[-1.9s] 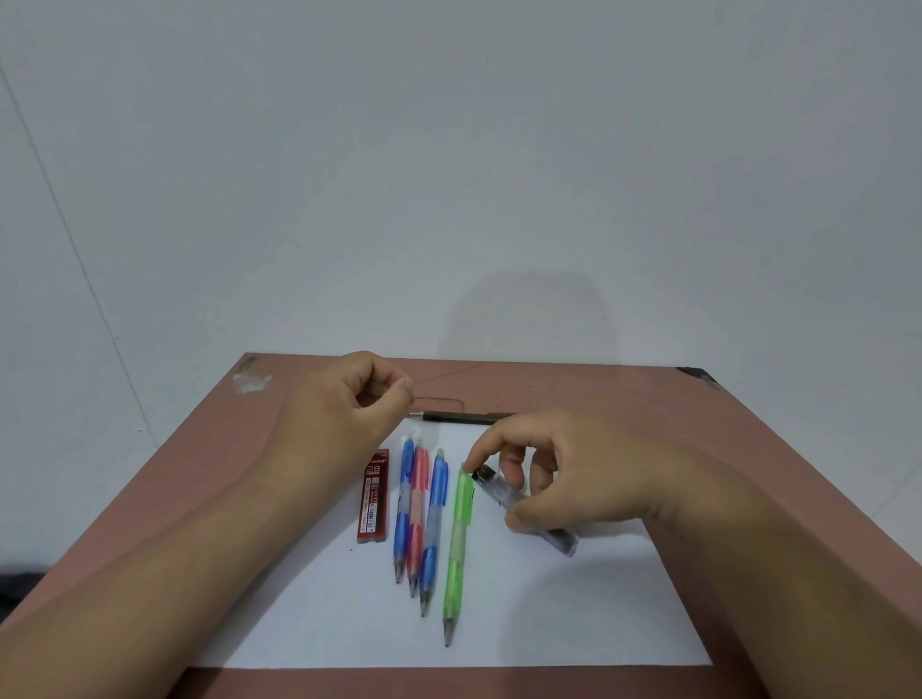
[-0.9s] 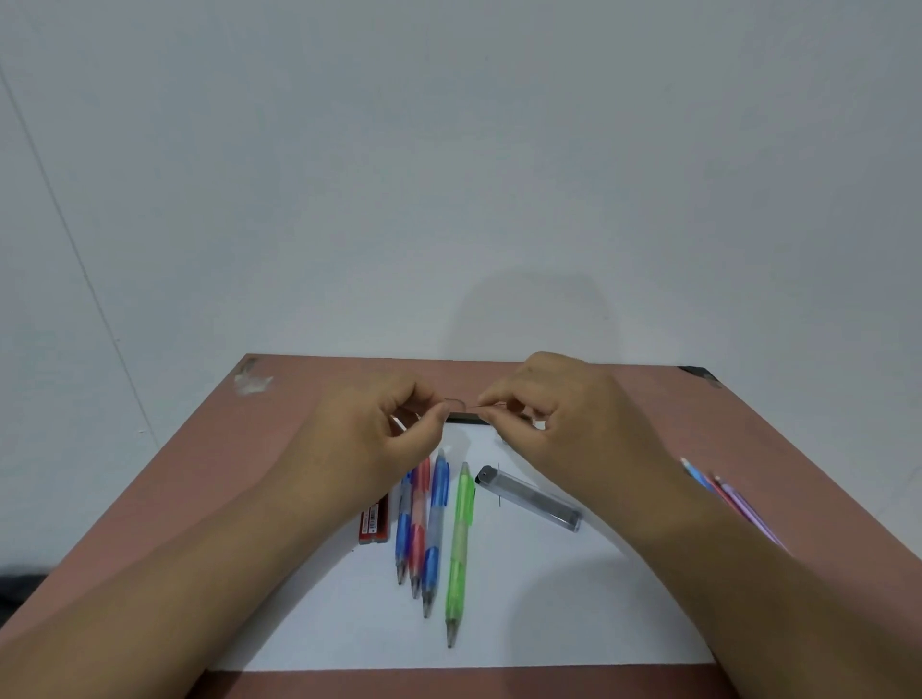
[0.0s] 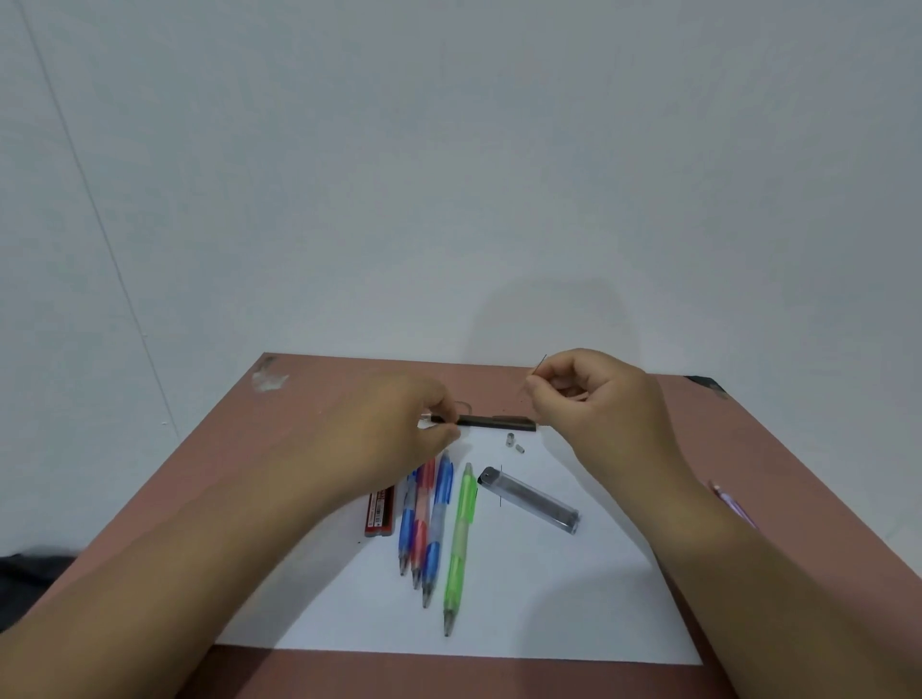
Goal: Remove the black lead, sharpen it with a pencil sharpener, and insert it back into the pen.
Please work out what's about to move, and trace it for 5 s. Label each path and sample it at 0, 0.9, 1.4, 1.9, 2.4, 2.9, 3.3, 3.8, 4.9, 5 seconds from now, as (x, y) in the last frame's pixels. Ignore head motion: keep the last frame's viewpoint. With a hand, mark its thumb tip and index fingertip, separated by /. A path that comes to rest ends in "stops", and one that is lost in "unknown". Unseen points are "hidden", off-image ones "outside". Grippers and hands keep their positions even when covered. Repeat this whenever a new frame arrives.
black mechanical pencil: (480, 421) (436, 365) (432, 360) (442, 365) (449, 369) (453, 371) (453, 374) (454, 371) (438, 380) (439, 382)
thin pencil lead: (534, 372) (543, 355) (480, 361) (479, 363) (478, 368) (480, 369) hidden hidden hidden hidden
small eraser plug of black pencil: (520, 450) (520, 450) (520, 450) (520, 450) (520, 450) (520, 450) (520, 450) (520, 450) (498, 368) (486, 367)
left hand: (462, 415)/(460, 416) (419, 370)/(428, 360) (422, 369)/(429, 349) (437, 371)/(445, 352) (444, 370)/(451, 351) (446, 373)/(458, 354) (455, 375)/(459, 358) (451, 381)/(457, 359) (437, 390)/(440, 369) (438, 391)/(441, 370)
right hand: (536, 381)/(530, 382) (539, 368)/(538, 373) (510, 365)/(503, 363) (508, 371)/(504, 361) (500, 377)/(496, 363) (505, 375)/(498, 370) (504, 368)/(497, 358) (526, 362)/(515, 344) (505, 372)/(501, 372) (501, 369)/(497, 360)

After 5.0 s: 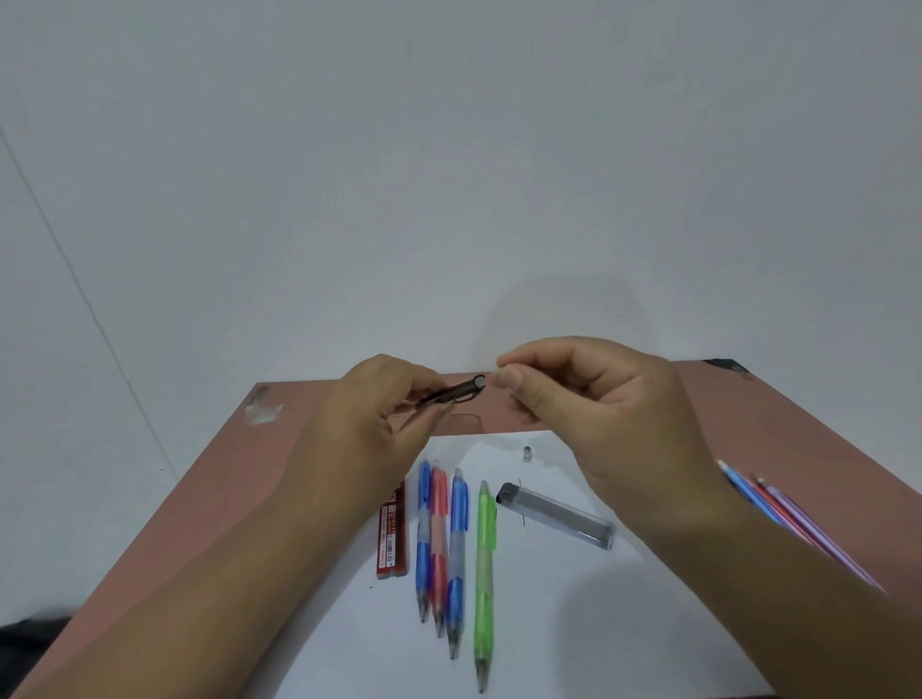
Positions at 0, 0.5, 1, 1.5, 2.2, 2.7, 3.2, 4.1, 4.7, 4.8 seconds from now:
black mechanical pencil: (442, 396) (448, 400) (451, 398) (446, 396) (445, 393) (450, 393) (458, 393) (573, 391) (612, 396) (612, 398)
small cap of black pencil: (527, 453) (527, 453) (527, 453) (527, 453) (526, 445) (513, 383) (516, 377) (614, 354) (686, 337) (684, 336)
left hand: (442, 407)/(443, 383) (445, 410)/(448, 383) (442, 409)/(450, 383) (431, 398)/(439, 379) (425, 400)/(439, 375) (425, 404)/(441, 375) (433, 403)/(444, 376) (487, 374)/(533, 412) (491, 391)/(557, 446) (486, 393)/(555, 449)
right hand: (508, 376)/(503, 367) (501, 386)/(492, 373) (505, 387)/(496, 380) (514, 396)/(499, 391) (532, 438)/(520, 441) (531, 386)/(524, 372) (527, 386)/(523, 372) (623, 307)/(597, 330) (672, 328)/(669, 355) (671, 329)/(673, 356)

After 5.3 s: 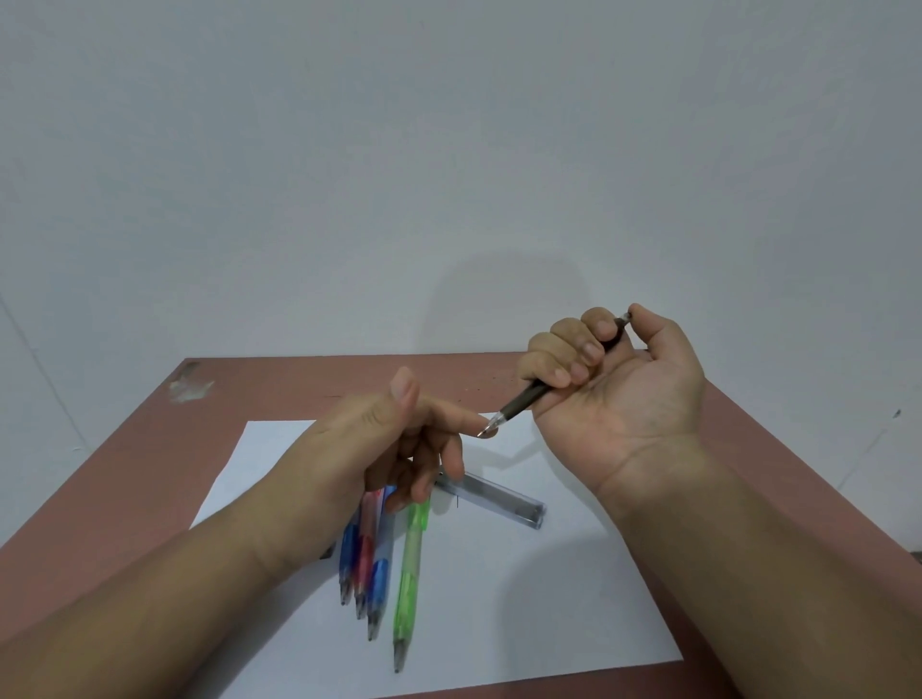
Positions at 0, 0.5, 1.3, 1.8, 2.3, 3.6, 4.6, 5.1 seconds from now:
left hand: (410, 372)/(485, 429) (409, 379)/(483, 431) (399, 373)/(485, 435) (404, 377)/(485, 436) (407, 374)/(485, 434) (418, 444)/(484, 433) (422, 447)/(486, 434) (441, 450)/(485, 416)

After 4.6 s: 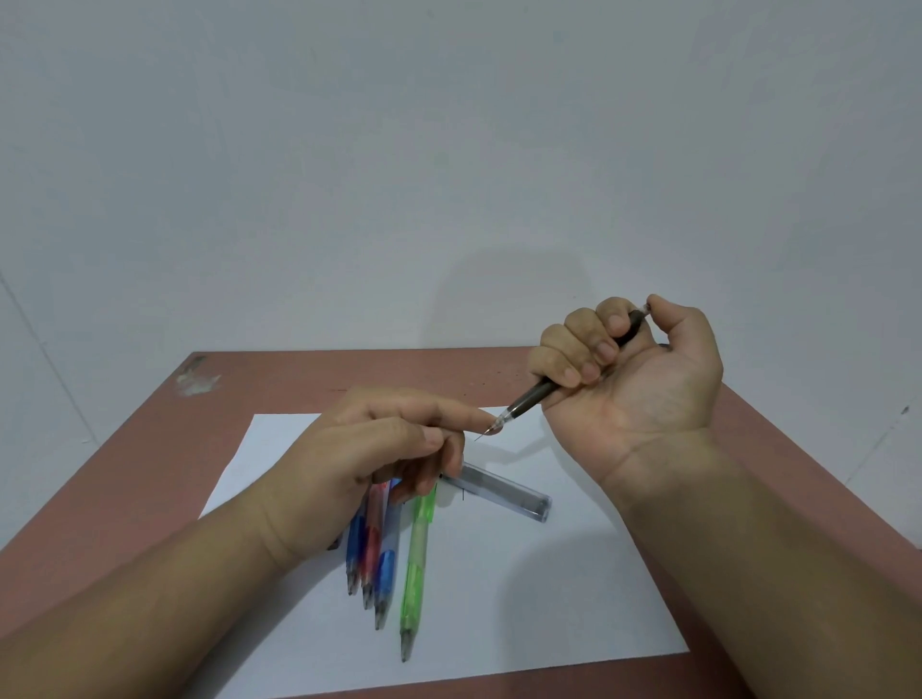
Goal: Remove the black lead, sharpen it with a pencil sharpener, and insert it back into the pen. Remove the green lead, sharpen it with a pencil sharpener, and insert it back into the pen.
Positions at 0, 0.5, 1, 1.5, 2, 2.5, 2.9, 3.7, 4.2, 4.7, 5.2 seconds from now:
black mechanical pencil: (560, 375) (562, 376) (564, 375) (561, 376) (553, 382) (549, 384) (533, 353) (610, 359) (822, 513) (793, 516) (775, 514)
small cap of black pencil: (645, 308) (647, 317) (647, 321) (644, 320) (634, 323) (632, 325) (610, 308) (568, 273) hidden hidden hidden
left hand: (429, 439)/(492, 426) (447, 442)/(491, 408) (468, 437)/(476, 398) (474, 438)/(484, 404) (474, 437)/(483, 399) (472, 433)/(481, 398) (455, 398)/(463, 407) (537, 428)/(542, 426) (776, 582)/(732, 482) (756, 590)/(733, 477) (363, 540)/(372, 468)
right hand: (636, 305)/(618, 335) (638, 313)/(626, 339) (637, 317)/(624, 339) (637, 315)/(623, 339) (625, 320)/(613, 345) (622, 319)/(609, 348) (591, 293)/(565, 313) (577, 339)/(561, 338) (775, 490)/(756, 485) (745, 490)/(746, 527) (597, 475)/(567, 461)

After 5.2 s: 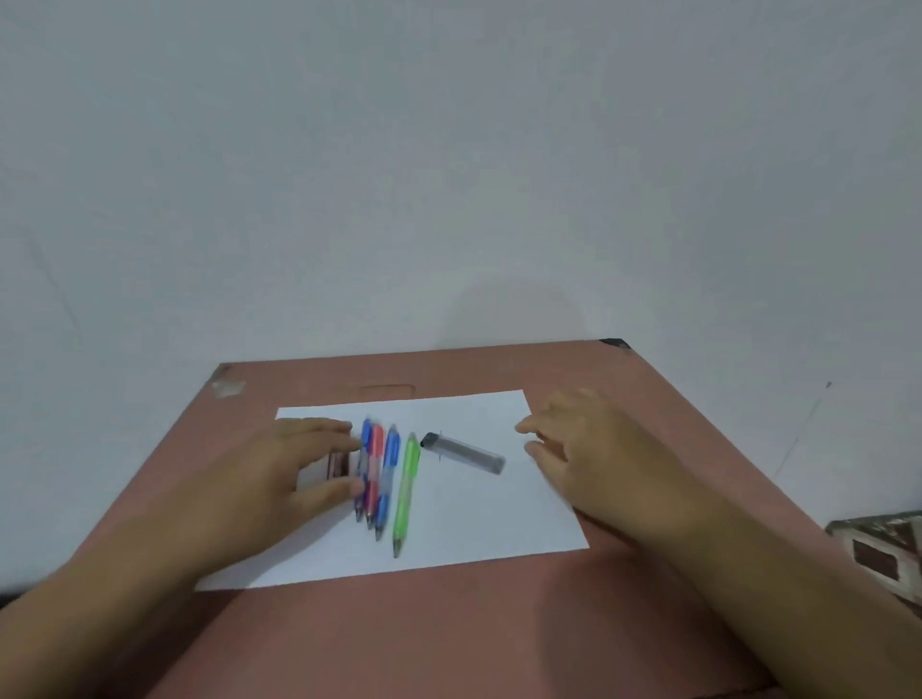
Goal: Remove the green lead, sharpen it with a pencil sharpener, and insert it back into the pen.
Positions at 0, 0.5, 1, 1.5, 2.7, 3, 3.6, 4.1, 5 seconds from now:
black mechanical pencil: (623, 446) (571, 442) stops
green mechanical pencil: (406, 491) (395, 488) (392, 444) (333, 364) (298, 378) (311, 384) (330, 393) stops
small cap of green pencil: (412, 435) (405, 410) (398, 383) (390, 354) (454, 408) stops
small eraser plug of green pencil: hidden hidden hidden hidden (361, 362) (377, 369) (406, 382) (466, 420) (469, 425)
left hand: (365, 479)/(370, 439) (320, 478)/(333, 456) (314, 427)/(335, 431) (325, 374)/(339, 364) (307, 391)/(316, 387) (319, 395)/(327, 393) (339, 408)/(348, 390) (332, 405)/(342, 389) (345, 408)/(355, 395)
right hand: (530, 434)/(512, 427) (416, 467)/(395, 454) (432, 439)/(414, 422) (391, 353)/(387, 348) (467, 413)/(443, 394) (438, 378)/(429, 368) (415, 381)/(405, 381) (474, 416)/(473, 420) (406, 383)/(392, 371)

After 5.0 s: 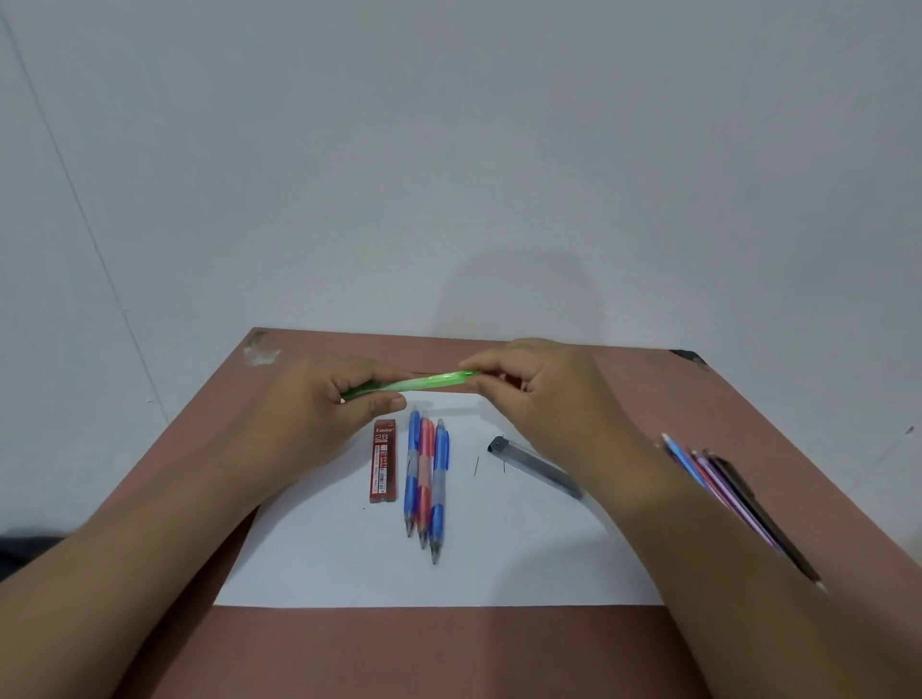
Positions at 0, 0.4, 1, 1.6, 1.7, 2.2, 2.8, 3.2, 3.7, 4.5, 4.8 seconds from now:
green mechanical pencil: (411, 383) (481, 380) (480, 399) (470, 408) (448, 400) stops
red lead case: (383, 460) (383, 460) (383, 460) (383, 460) (383, 460) (383, 460) (411, 390) (414, 403) (421, 409) (430, 406) (439, 373)
left hand: (405, 400)/(421, 387) (394, 392)/(405, 374) (385, 396)/(388, 401) (380, 395)/(389, 394) (378, 394)/(389, 394) (340, 382)/(354, 386) (400, 368)/(414, 391) (406, 387)/(425, 397) (416, 392)/(443, 389) (419, 392)/(444, 386) (419, 371)/(441, 385)
right hand: (473, 377)/(458, 362) (533, 370)/(523, 366) (537, 398)/(524, 396) (540, 392)/(521, 384) (531, 377)/(513, 370) (363, 507)/(367, 377) (397, 443)/(426, 293) (465, 362)/(464, 301) (473, 376)/(467, 318) (478, 356)/(462, 321) (437, 376)/(430, 351)

